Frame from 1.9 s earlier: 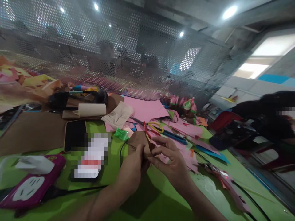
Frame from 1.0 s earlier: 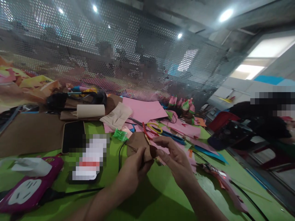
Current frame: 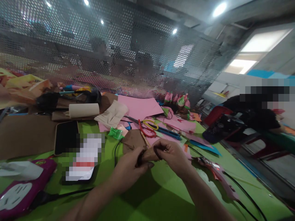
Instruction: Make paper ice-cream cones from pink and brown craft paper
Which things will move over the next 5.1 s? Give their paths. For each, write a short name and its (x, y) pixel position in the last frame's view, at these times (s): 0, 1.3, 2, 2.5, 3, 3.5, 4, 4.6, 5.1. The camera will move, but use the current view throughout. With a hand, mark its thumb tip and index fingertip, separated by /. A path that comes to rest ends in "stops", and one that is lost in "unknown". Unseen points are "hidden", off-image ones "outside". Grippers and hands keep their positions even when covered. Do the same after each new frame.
brown paper cone: (149, 155) (148, 148) (147, 148) (148, 149) (146, 149) (146, 150) (147, 145) (151, 141) (151, 140)
left hand: (148, 162)/(148, 158) (141, 155)/(141, 154) (136, 159)/(140, 155) (136, 159)/(140, 154) (139, 158)/(140, 158) (142, 156)/(142, 157) (143, 151)/(144, 154) (139, 149)/(142, 151) (138, 148)/(141, 152)
right hand: (154, 150)/(153, 152) (144, 152)/(146, 152) (143, 155)/(146, 157) (140, 157)/(146, 158) (146, 150)/(147, 152) (151, 142)/(148, 149) (152, 142)/(151, 145) (157, 139)/(156, 142) (158, 138)/(158, 141)

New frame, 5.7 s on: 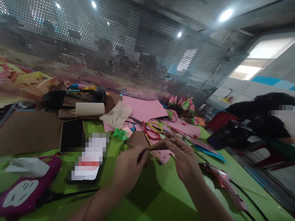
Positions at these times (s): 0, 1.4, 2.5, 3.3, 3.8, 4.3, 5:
brown paper cone: (159, 145) (159, 142) (158, 143) (155, 148) (153, 152) (152, 152) (154, 145)
left hand: (145, 151)/(146, 158) (144, 150)/(148, 152) (146, 150)/(150, 151) (146, 152)/(149, 157) (147, 152)/(152, 154) (147, 155)/(150, 158) (150, 155)/(153, 150)
right hand: (167, 141)/(167, 144) (167, 140)/(167, 142) (165, 142)/(164, 145) (161, 145)/(160, 147) (155, 148)/(154, 150) (156, 148)/(154, 151) (159, 149)/(161, 136)

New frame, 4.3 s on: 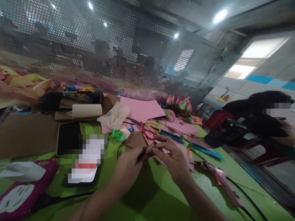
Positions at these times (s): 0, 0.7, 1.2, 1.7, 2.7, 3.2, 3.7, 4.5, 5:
brown paper cone: (150, 152) (152, 145) (151, 149) (150, 149) (154, 150) (153, 152) (154, 151) (147, 145) (146, 144)
left hand: (145, 155)/(148, 158) (148, 155)/(150, 149) (147, 157)/(150, 151) (148, 159)/(151, 152) (151, 155)/(150, 167) (153, 160)/(154, 144) (151, 155)/(153, 146) (147, 148)/(149, 145) (149, 152)/(147, 143)
right hand: (153, 148)/(151, 151) (157, 149)/(158, 136) (154, 154)/(156, 141) (153, 157)/(153, 155) (158, 147)/(159, 152) (159, 144)/(157, 151) (157, 147)/(156, 149) (160, 145)/(157, 142) (159, 145)/(156, 137)

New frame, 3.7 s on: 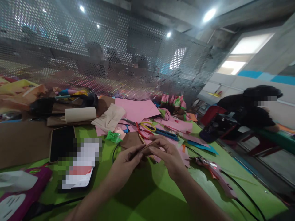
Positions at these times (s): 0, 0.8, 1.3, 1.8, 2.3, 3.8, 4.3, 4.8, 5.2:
brown paper cone: (147, 150) (141, 144) (139, 143) (146, 155) (145, 158) hidden hidden (139, 160) (139, 160)
larger beige tissue piece: (109, 118) (109, 118) (109, 118) (109, 118) hidden (145, 148) (157, 162) (164, 154) (171, 147)
smaller beige tissue piece: hidden hidden hidden hidden hidden hidden hidden (114, 165) (120, 145)
left hand: (145, 154)/(148, 145) (140, 147)/(144, 145) (143, 151)/(141, 143) (132, 163)/(138, 157) (133, 164)/(137, 154) (147, 148)/(136, 123) (144, 163)/(144, 168) (124, 164)/(122, 174) (144, 127)/(141, 116)
right hand: (150, 146)/(150, 148) (153, 143)/(150, 141) (153, 143)/(150, 136) (149, 136)/(145, 132) unknown

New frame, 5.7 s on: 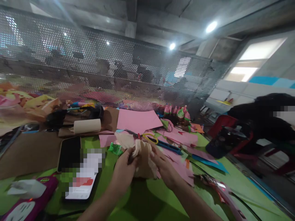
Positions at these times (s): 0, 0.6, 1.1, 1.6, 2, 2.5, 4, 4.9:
brown paper cone: (138, 174) (138, 174) (138, 174) (138, 174) (138, 174) (138, 174) (144, 159) (144, 163)
larger beige tissue piece: (143, 159) (144, 162) (143, 158) (143, 159) (142, 154) (143, 153) (172, 152) (159, 157)
left hand: (140, 155)/(140, 150) (135, 152)/(132, 150) (136, 155)/(131, 149) (133, 156)/(133, 152) (131, 149)/(133, 152) (135, 154)/(135, 152) (145, 164)/(146, 156) (149, 172)/(149, 160)
right hand: (149, 152)/(143, 140) (151, 152)/(150, 149) (155, 148)/(148, 142) (151, 157)/(151, 151) (155, 156)/(150, 152) (151, 155)/(151, 152) (161, 151)/(163, 148) (155, 158)/(156, 155)

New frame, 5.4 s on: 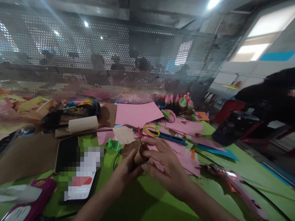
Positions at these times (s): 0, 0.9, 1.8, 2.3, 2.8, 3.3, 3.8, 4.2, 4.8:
brown paper cone: (141, 156) (140, 158) (139, 161) (138, 161) (141, 163) (139, 161) (140, 162) (141, 165) (141, 154)
left hand: (147, 166)/(146, 150) (149, 168)/(147, 155) (152, 172)/(148, 162) (152, 171)/(150, 157) (147, 175)/(148, 162) (152, 173)/(145, 162) (152, 171)/(150, 158) (151, 176)/(151, 159) (149, 166)/(147, 152)
right hand: (143, 164)/(140, 162) (147, 170)/(141, 163) (147, 168)/(141, 161) (143, 175)/(139, 169) (142, 177)/(141, 174) (145, 170)/(140, 163) (144, 175)/(141, 171) (142, 178)/(143, 177) (147, 158)/(144, 160)

